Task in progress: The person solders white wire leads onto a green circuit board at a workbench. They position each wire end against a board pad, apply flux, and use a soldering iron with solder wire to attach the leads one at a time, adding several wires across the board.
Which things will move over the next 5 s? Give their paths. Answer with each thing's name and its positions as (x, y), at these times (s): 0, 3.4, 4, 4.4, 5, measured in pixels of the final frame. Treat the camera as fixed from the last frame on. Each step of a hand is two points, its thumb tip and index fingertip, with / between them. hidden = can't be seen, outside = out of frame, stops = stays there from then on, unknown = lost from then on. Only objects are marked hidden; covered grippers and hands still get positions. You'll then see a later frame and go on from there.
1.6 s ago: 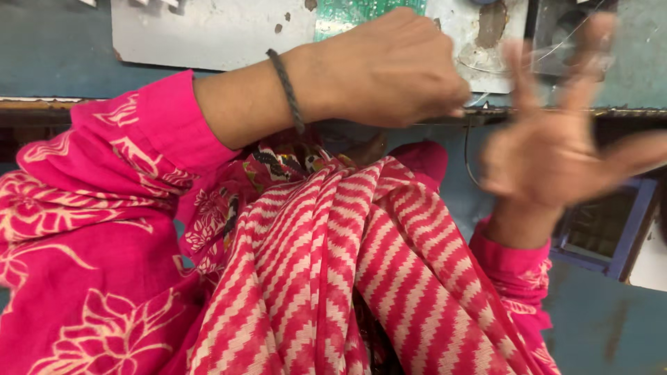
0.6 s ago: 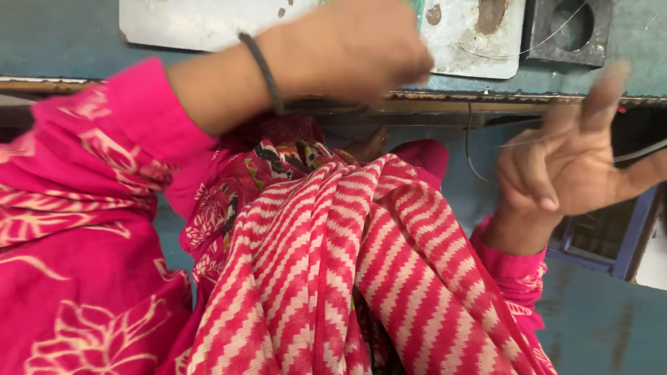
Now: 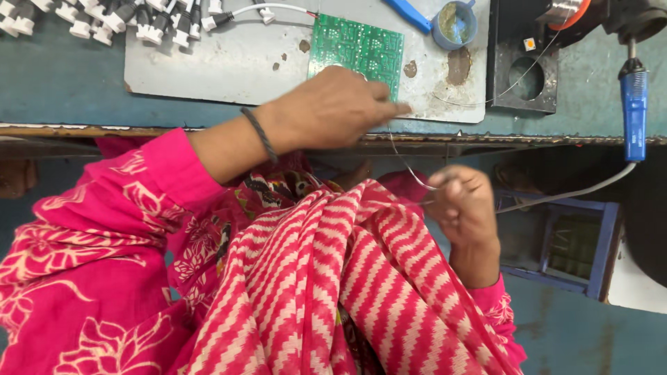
loose length of solder wire: (404, 165) hidden (426, 129) (406, 146) (409, 146)
right hand: (448, 185)/(428, 179) (455, 142)/(437, 118) (503, 170)/(469, 109) (436, 175)/(416, 174) (447, 171)/(428, 172)

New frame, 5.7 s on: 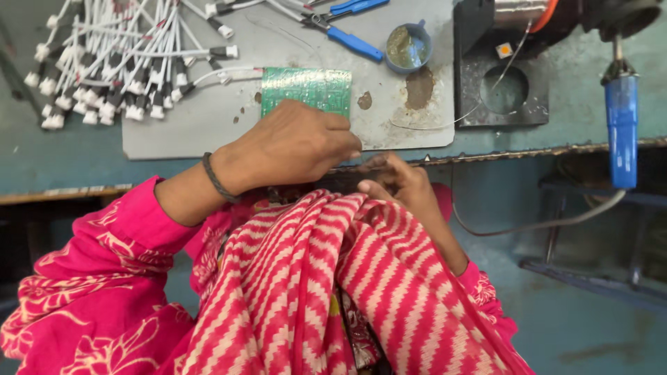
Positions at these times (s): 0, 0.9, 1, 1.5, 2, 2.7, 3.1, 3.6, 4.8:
loose length of solder wire: (356, 165) (343, 144) (370, 137) (376, 149) (363, 118) (379, 159) (378, 161) (380, 153) (378, 143)
left hand: (344, 153)/(345, 148) (347, 134)/(347, 130) (346, 134)/(352, 129) (355, 158)/(358, 151) (365, 159)/(365, 153) (365, 160)/(359, 157) (368, 158)/(362, 154) (370, 150)/(363, 149) (362, 141)/(355, 144)
right hand: (366, 183)/(369, 159) (397, 167)/(386, 159) (420, 172)/(407, 169) (406, 187)/(397, 161) (407, 177)/(399, 168) (401, 165)/(392, 172) (394, 169)/(391, 173) (407, 160)/(394, 152) (383, 152)/(388, 151)

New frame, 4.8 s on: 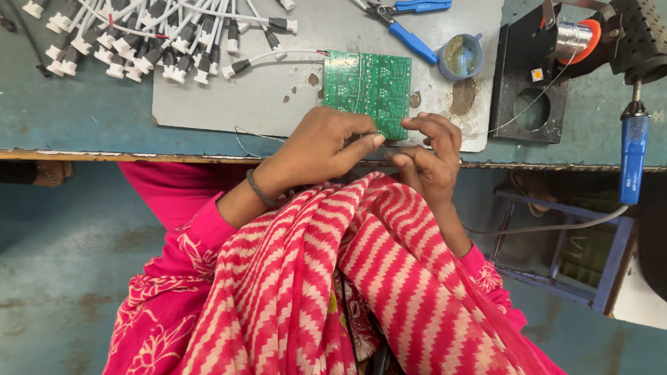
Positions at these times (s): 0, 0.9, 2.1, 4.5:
loose length of solder wire: (390, 146) (395, 136) (404, 134) (410, 31)
left hand: (379, 142)/(368, 144) (387, 150)/(384, 147) (396, 128)/(390, 135) (380, 38)/outside
right hand: (394, 154)/(394, 153) (404, 161)/(392, 149) (407, 129)/(413, 130) (412, 110)/(416, 113)

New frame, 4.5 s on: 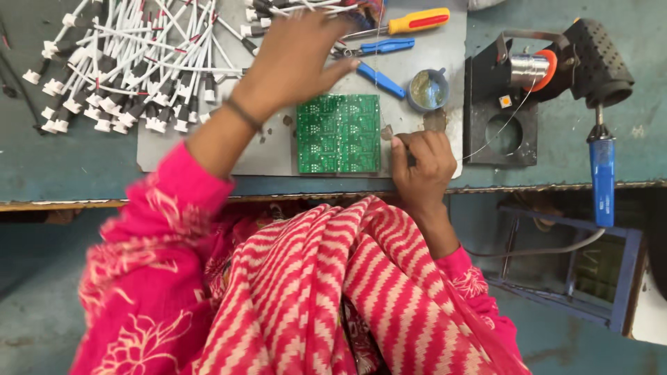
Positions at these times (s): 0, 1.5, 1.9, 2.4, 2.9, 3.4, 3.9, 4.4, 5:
blue soldering iron: (601, 156) (601, 156) (601, 156) (617, 175) (525, 247) (497, 212) (504, 198) (486, 161) (370, 154)
loose length of solder wire: (377, 73) (397, 73) stops
white wire lead with connector: hidden (265, 129) (282, 115) (288, 120) (290, 123) (296, 122) (299, 124) hidden hidden
left hand: (358, 74)/(351, 37) (310, 117)/(302, 116) (303, 121)/(291, 121) (289, 122)/(286, 131) (291, 123)/(287, 132) (296, 121)/(292, 128) (301, 120)/(296, 129) (313, 118)/(306, 129) (314, 114)/(309, 124)
right hand: (395, 137)/(399, 139) (469, 173)/(475, 170) (571, 178)/(613, 173) (656, 167)/outside (535, 241)/(541, 236) (503, 200)/(510, 197) (523, 190)/(521, 186) (534, 153)/(510, 154) (426, 153)/(440, 144)

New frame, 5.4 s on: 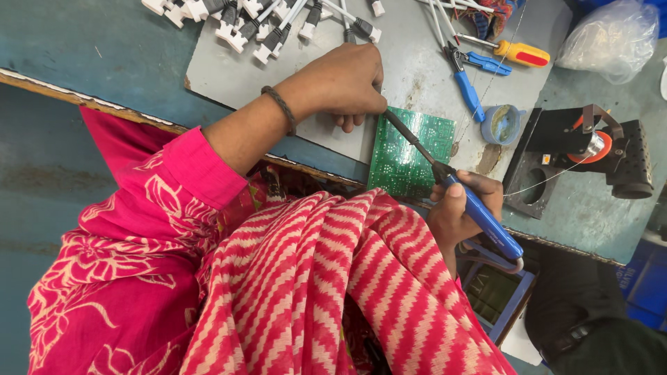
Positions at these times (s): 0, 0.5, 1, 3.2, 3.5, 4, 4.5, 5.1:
blue soldering iron: (461, 193) (468, 194) (483, 204) (502, 231) (488, 227) (475, 230) (498, 141) (502, 209)
small blue flux cup: (501, 124) (501, 124) (501, 124) (501, 124) (501, 124) (501, 124) (492, 128) (475, 191)
white wire lead with connector: hidden hidden hidden (439, 65) (380, 173) (386, 174) (394, 159) (389, 176)
left hand: (369, 103)/(359, 111) (370, 104)/(361, 112) (369, 102)/(359, 109) (461, 107)/(468, 86) (412, 178)/(415, 166) (419, 177)/(421, 166) (415, 165)/(419, 157) (427, 191)/(434, 177)
right hand: (461, 187)/(467, 179) (471, 187)/(475, 182) (488, 200)/(491, 190) (487, 244)/(511, 231) (439, 212)/(489, 226) (416, 216)/(468, 234) (455, 144)/(532, 133) (428, 188)/(500, 207)

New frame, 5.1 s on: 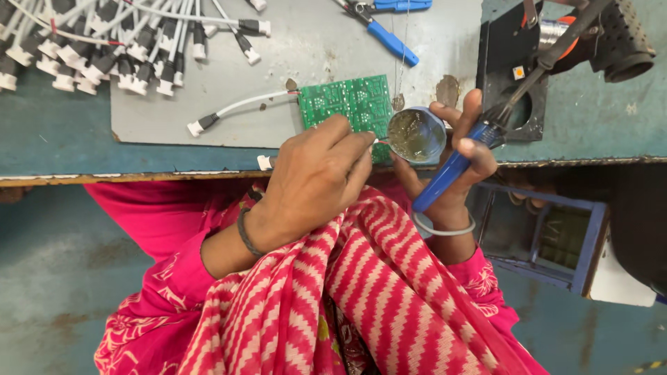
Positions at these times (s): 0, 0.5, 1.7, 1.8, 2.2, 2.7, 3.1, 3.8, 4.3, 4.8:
blue soldering iron: (474, 144) (462, 151) (491, 126) (486, 129) (484, 130) (485, 129) (492, 126) (492, 129) (514, 87) (534, 88)
small blue flux cup: (417, 135) (403, 141) (416, 133) (411, 136) (406, 137) (407, 137) (412, 134) (411, 138) (451, 87) (463, 79)
white wire lead with connector: (323, 152) (322, 151) (309, 146) (308, 146) (303, 145) (303, 147) (304, 147) (306, 143) (306, 140) (255, 125)
left hand: (369, 153)/(370, 137) (370, 157)/(362, 150) (352, 148)/(353, 139) (353, 151)/(355, 142) (354, 160)/(360, 146) (349, 168)/(360, 148) (349, 169)/(360, 149) (352, 151)/(353, 141) (330, 134)/(329, 126) (291, 111)/(289, 106)
right hand: (392, 150)/(460, 142) (382, 156)/(445, 155) (401, 157)/(484, 129) (395, 160)/(478, 129) (391, 163)/(473, 130) (391, 161)/(475, 129) (393, 158)/(481, 128) (394, 161)/(482, 128) (430, 106)/(502, 82) (448, 109)/(520, 82)

